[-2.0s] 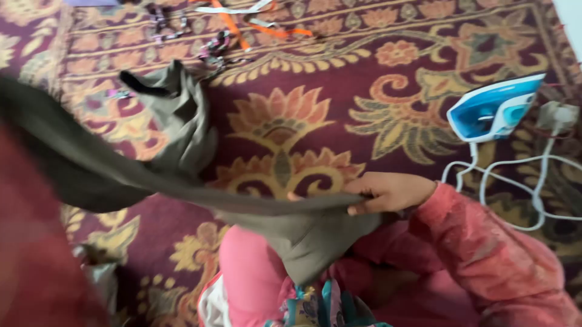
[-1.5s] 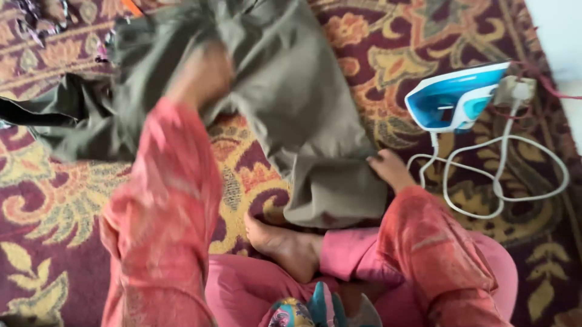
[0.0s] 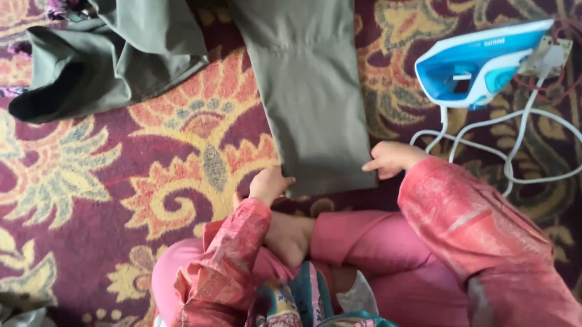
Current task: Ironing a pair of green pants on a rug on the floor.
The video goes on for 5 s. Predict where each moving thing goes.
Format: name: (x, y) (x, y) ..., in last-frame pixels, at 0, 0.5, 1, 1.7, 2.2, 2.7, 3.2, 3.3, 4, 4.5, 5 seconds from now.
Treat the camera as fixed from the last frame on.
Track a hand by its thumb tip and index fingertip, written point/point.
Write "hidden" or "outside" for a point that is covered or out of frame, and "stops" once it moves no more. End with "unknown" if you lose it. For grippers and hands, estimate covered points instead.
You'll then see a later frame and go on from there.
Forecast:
olive green pants: (300, 64) (315, 71) stops
blue and white steam iron: (475, 67) (475, 67) (475, 67) (470, 63) (335, 185) (326, 192) (315, 197) (324, 194) (318, 196) (290, 135) (308, 178)
left hand: (294, 175)/(280, 173) (305, 108)/(289, 80) (293, 81)/(275, 55) (298, 204)/(287, 185) (304, 221)/(287, 201) (304, 225)/(295, 206) (306, 222)/(294, 205) (304, 224)/(293, 205) (308, 222)/(296, 213) (318, 212)/(314, 197) (328, 216)/(319, 199)
right hand: (362, 165)/(377, 168) (312, 110)/(320, 78) (318, 107)/(321, 76) (454, 86)/(477, 74) (333, 190)/(327, 162) (324, 200)/(319, 172) (309, 196)/(309, 168) (319, 198)/(317, 170) (317, 202)/(312, 175) (292, 146)/(287, 121) (310, 185)/(302, 157)

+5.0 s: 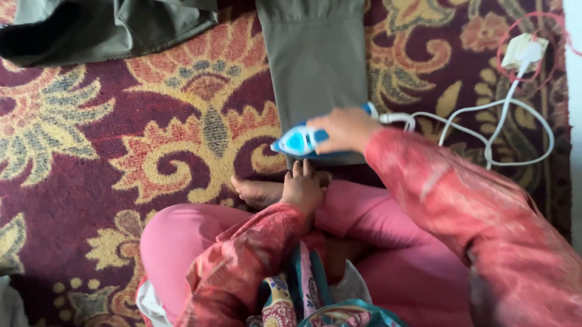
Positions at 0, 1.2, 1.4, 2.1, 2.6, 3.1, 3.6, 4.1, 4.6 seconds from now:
olive green pants: (314, 50) (314, 50) (314, 50) (314, 50) (314, 50) (314, 50) (311, 40) (288, 54) (289, 60)
blue and white steam iron: (320, 137) (301, 78) (293, 36) (361, 64) (365, 110) (378, 56) (390, 114) (339, 80) (299, 93)
left hand: (326, 188)/(317, 172) (315, 186)/(315, 174) (316, 186)/(314, 174) (311, 140)/(300, 107) (294, 143)/(289, 110) (296, 143)/(294, 112) (321, 177)/(328, 152) (336, 201)/(330, 192) (236, 99)/(235, 97)
right hand: (317, 148)/(309, 122) (292, 90)/(293, 66) (280, 44)/(290, 20) (354, 77)/(363, 49) (362, 128)/(359, 101) (368, 65)/(382, 42) (381, 118)/(389, 95) (336, 96)/(339, 67) (292, 110)/(297, 86)

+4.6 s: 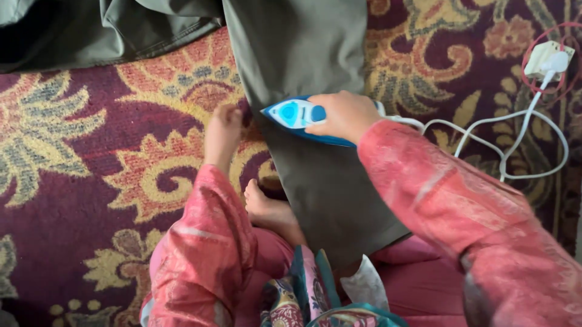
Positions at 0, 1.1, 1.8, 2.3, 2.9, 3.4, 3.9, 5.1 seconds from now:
olive green pants: (300, 68) (300, 68) (300, 68) (300, 68) (300, 68) (273, 61) (265, 67) (249, 75)
blue and white steam iron: (316, 118) (318, 163) (365, 139) (388, 139) (488, 33) (489, 39) stops
left hand: (241, 113)/(239, 110) (251, 107)/(242, 105) (250, 108)/(241, 106) (251, 109)/(242, 107) (167, 75)/(165, 60) (39, 166)/(42, 173) (285, 142)/(275, 147) (226, 86)/(215, 85)
right hand: (306, 132)/(310, 103) (313, 181)/(309, 157) (360, 150)/(368, 125) (384, 149)/(395, 128) (460, 61)/(468, 59) (420, 107)/(424, 112) (363, 135)/(377, 132) (328, 148)/(331, 133)

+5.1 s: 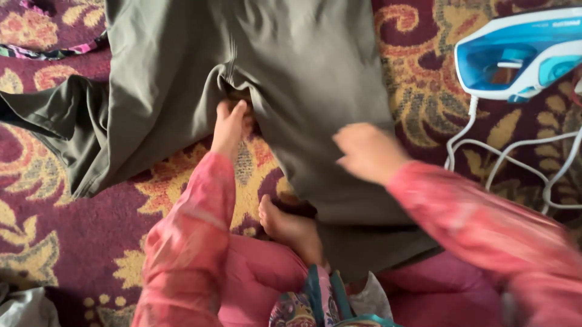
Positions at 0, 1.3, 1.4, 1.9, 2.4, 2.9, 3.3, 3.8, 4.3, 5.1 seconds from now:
olive green pants: (268, 91) (257, 79) stops
blue and white steam iron: (518, 56) (518, 56) (518, 56) (531, 55) (364, 137) (297, 127) (277, 149) (259, 125) (259, 150) (329, 134)
left hand: (246, 102)/(236, 100) (274, 82)/(258, 52) (280, 92)/(261, 63) (303, 190)/(293, 169) (328, 232)/(326, 216) (255, 158)/(254, 163) (239, 153)/(241, 148) (229, 153)/(232, 145) (226, 151)/(231, 143) (280, 165)/(277, 144)
right hand: (341, 166)/(344, 150) (328, 77)/(332, 44) (324, 108)/(329, 75) (490, 100)/(513, 94) (371, 138)/(380, 130) (292, 120)/(303, 121) (276, 144)/(290, 145) (253, 120)/(269, 117) (260, 148)/(279, 140) (332, 145)/(351, 128)

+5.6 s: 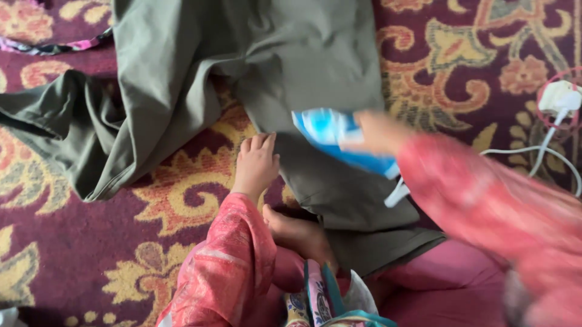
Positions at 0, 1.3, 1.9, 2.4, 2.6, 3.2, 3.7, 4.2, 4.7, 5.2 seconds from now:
olive green pants: (259, 82) (259, 82) (259, 82) (259, 82) (259, 82) (259, 82) (263, 127) (255, 124) stops
blue and white steam iron: (346, 141) (398, 91) (475, 112) (477, 75) (478, 75) (495, 70) stops
left hand: (278, 160)/(273, 137) (273, 155)/(268, 136) (290, 144)/(272, 118) (290, 145)/(273, 118) (275, 141)/(258, 114) (262, 136)/(267, 117) (266, 189)/(271, 187) (305, 181)/(307, 195) (317, 112)/(306, 80) (343, 77)/(350, 55)
right hand: (340, 144)/(361, 130) (384, 87)/(404, 91) (462, 118)/(475, 119) (444, 100)/(459, 96) (447, 102)/(458, 98) (377, 120)/(383, 122) (394, 202)/(410, 205) (336, 149)/(342, 117) (374, 89)/(384, 70) (363, 70)/(365, 64)

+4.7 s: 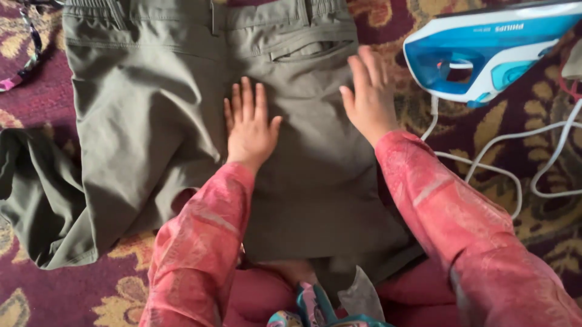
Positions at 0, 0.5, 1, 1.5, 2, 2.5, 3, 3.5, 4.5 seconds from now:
blue and white steam iron: (482, 55) (482, 55) (482, 55) (482, 55) (497, 61) (309, 205) (277, 180) (224, 196) (225, 185)
left hand: (282, 119)/(262, 85) (305, 75)/(308, 47) (298, 55)/(295, 51) (268, 93)/(253, 62) (256, 178)/(241, 156) (261, 190)/(238, 153) (261, 187)/(233, 153) (228, 176)/(212, 151) (237, 169)/(222, 141)
right hand: (342, 85)/(350, 61) (326, 64)/(327, 57) (333, 51)/(333, 47) (338, 100)/(341, 69) (445, 82)/(480, 61) (323, 172)/(332, 137) (294, 144)/(310, 112) (257, 161)/(270, 127) (232, 139)/(260, 108)

